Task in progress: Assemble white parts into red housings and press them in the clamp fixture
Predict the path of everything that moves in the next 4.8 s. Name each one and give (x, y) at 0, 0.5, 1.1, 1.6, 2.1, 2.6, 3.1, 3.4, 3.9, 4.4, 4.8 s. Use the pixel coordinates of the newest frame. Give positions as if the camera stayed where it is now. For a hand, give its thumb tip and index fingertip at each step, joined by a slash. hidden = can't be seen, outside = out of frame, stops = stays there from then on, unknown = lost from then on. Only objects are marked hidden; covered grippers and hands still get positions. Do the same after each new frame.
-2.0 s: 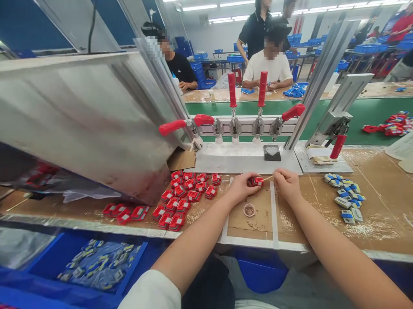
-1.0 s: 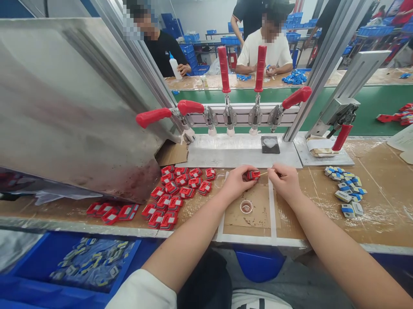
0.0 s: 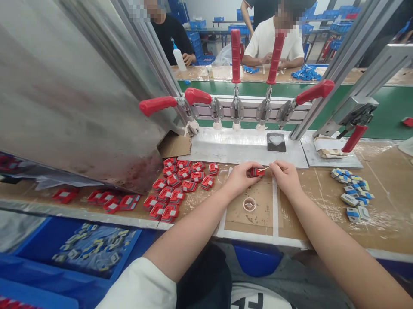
red plastic housing: (256, 172) (256, 172) (257, 163) (260, 165) (258, 173) (262, 165) (280, 145) (276, 137) (276, 135) stops
white and blue insert: hidden hidden hidden (325, 169) (273, 173) (269, 168) hidden hidden hidden hidden hidden
thin wooden applicator stick: (266, 168) (268, 170) (251, 200) stops
red-handled toggle clamp lever: (315, 93) (315, 93) (315, 93) (315, 93) (315, 93) (315, 93) (315, 93) (315, 93) (315, 94) (304, 114) (295, 125)
left hand: (260, 178)/(263, 170) (259, 178)/(262, 169) (261, 169)/(259, 157) (261, 169)/(263, 155) (259, 168)/(268, 163) (264, 165)/(266, 154) (284, 152)/(284, 142) (281, 141)/(280, 135) (279, 137)/(277, 130) stops
right hand: (270, 164)/(275, 176) (274, 166)/(282, 176) (295, 171)/(299, 175) (321, 176)/(321, 166) (273, 180)/(271, 170) (266, 173)/(265, 163) (285, 141)/(280, 146) (279, 130)/(280, 142) (344, 77)/(308, 90) (307, 119)/(295, 122) (292, 140)/(285, 137)

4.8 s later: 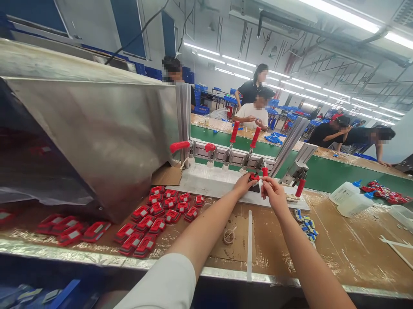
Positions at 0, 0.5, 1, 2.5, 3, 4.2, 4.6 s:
red plastic housing: (199, 201) (199, 201) hidden (238, 212) stops
thin wooden applicator stick: (231, 233) (231, 233) (231, 232) (244, 206) stops
red-handled toggle clamp lever: (265, 173) (260, 176) stops
left hand: (256, 181)/(255, 174) (252, 187)/(252, 178) (207, 206)/(205, 204) (240, 219)/(243, 211) stops
right hand: (264, 182)/(259, 181) (254, 189)/(249, 187) (231, 231)/(242, 237) (249, 202)/(255, 212) stops

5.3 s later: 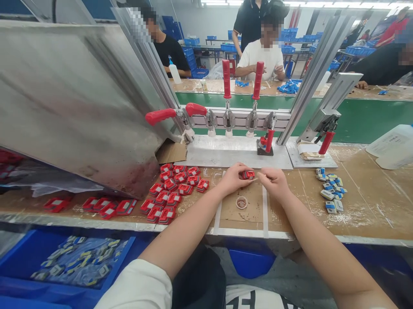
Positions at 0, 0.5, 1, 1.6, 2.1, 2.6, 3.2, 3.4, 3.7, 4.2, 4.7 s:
red plastic housing: (247, 174) (249, 169) (246, 161) (249, 166) (252, 168) (287, 164) (304, 143) (308, 141) (310, 141) (310, 141) (313, 145)
white and blue insert: hidden hidden (321, 172) (260, 170) (257, 169) hidden hidden hidden hidden hidden hidden
thin wooden applicator stick: (256, 176) (243, 200) (243, 200) (243, 200) (243, 200) hidden hidden hidden hidden hidden hidden
red-handled toggle press lever: (327, 142) (327, 142) (327, 142) (327, 142) (327, 142) (327, 142) (346, 136) (363, 121) (359, 125) (350, 133) (329, 142)
left hand: (252, 181)/(254, 173) (254, 174)/(252, 163) (250, 162)/(247, 152) (250, 168)/(251, 156) (254, 176)/(254, 163) (292, 174)/(294, 161) (311, 150)/(306, 144) (315, 150)/(310, 143) (317, 148)/(312, 143) (317, 148)/(313, 143) (317, 151)/(314, 145)
right hand: (258, 176)/(270, 185) (288, 170)/(292, 175) (317, 180)/(315, 180) (265, 170)/(261, 164) (258, 171)/(256, 166) (295, 167)/(291, 162) (344, 135)/(341, 135) (372, 118)/(350, 122) (370, 124)/(346, 125) (354, 140)/(341, 135) (321, 151)/(315, 147)

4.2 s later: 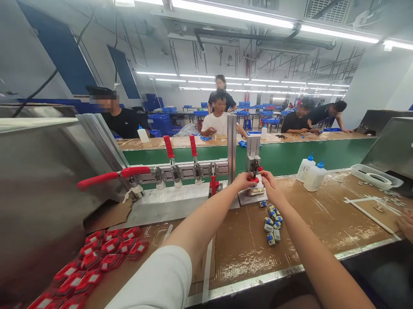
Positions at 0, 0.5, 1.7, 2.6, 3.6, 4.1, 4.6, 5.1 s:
red plastic housing: (138, 250) hidden (193, 227) (193, 228) (193, 227) stops
thin wooden applicator stick: hidden hidden (193, 236) (197, 226) (200, 222) (199, 222) (198, 228) (180, 259)
red-handled toggle press lever: (261, 172) (259, 179) stops
left hand: (256, 185)/(254, 181) (252, 188)/(251, 183) (197, 237)/(199, 222) (196, 237)/(197, 224) (196, 236)/(198, 224) (196, 236)/(198, 224) (196, 236)/(198, 223) (195, 233)/(197, 219)
right hand: (263, 176)/(259, 174) (256, 187)/(253, 184) (198, 226)/(209, 235) (202, 222)/(211, 230) (203, 216)/(211, 229) (202, 217)/(210, 228) (203, 222)/(212, 230) (182, 252)/(197, 257)

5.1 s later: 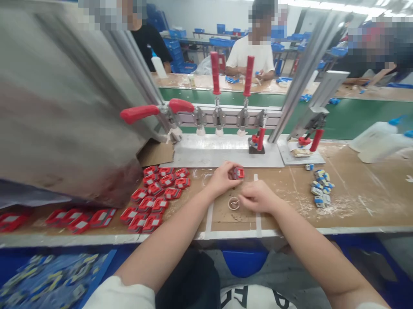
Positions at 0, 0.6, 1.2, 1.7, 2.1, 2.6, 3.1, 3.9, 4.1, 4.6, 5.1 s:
red plastic housing: (237, 173) (237, 166) (267, 198) (285, 222) (266, 167) (259, 166) (244, 153) (254, 140) (257, 138) (256, 139) (254, 140)
white and blue insert: (310, 167) (311, 167) (283, 200) (282, 209) hidden hidden hidden hidden hidden hidden hidden
red-handled toggle clamp lever: (261, 139) (261, 139) (261, 139) (261, 139) (261, 139) (261, 139) (261, 135) (271, 124) (271, 125) (266, 133) (260, 140)
left hand: (241, 181)/(242, 169) (241, 174)/(239, 157) (267, 211)/(261, 183) (276, 202)/(268, 208) (269, 168)/(261, 166) (264, 174)/(262, 162) (250, 162)/(248, 154) (260, 143)/(257, 138) (261, 142)/(258, 138) (260, 141)/(258, 137) (211, 166)/(209, 159)
right hand: (238, 196)/(252, 203) (307, 168)/(312, 169) (279, 205)/(278, 190) (298, 219)/(279, 215) (271, 173)/(268, 159) (261, 163)/(260, 154) (266, 137)/(269, 141) (275, 121)/(268, 121) (274, 129)/(268, 127) (262, 146)/(261, 143) (254, 160)/(254, 160)

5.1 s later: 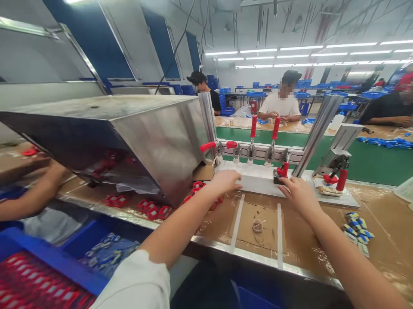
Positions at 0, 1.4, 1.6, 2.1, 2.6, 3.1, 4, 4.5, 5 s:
red plastic housing: hidden (258, 203) (258, 201) (258, 202) (258, 202) (258, 202) (256, 197) (264, 194) (324, 238)
white and blue insert: hidden hidden hidden hidden hidden hidden hidden (353, 208) (334, 231)
thin wooden applicator stick: (260, 224) (263, 217) (269, 199) (265, 199) (266, 201) (265, 198) (260, 219) stops
left hand: (241, 187)/(240, 181) (262, 212)/(261, 201) (262, 208)/(264, 197) (260, 209)/(264, 199) (259, 209)/(264, 199) (261, 208)/(266, 202) (262, 204)/(263, 193) (271, 200)/(270, 191) (323, 216)/(332, 238)
right hand: (278, 187)/(278, 187) (265, 206)/(277, 219) (276, 195)/(281, 208) (268, 196)/(274, 208) (269, 198)/(278, 209) (269, 197)/(275, 208) (261, 218)/(271, 223) (346, 210)/(351, 212) (343, 239)/(321, 222)

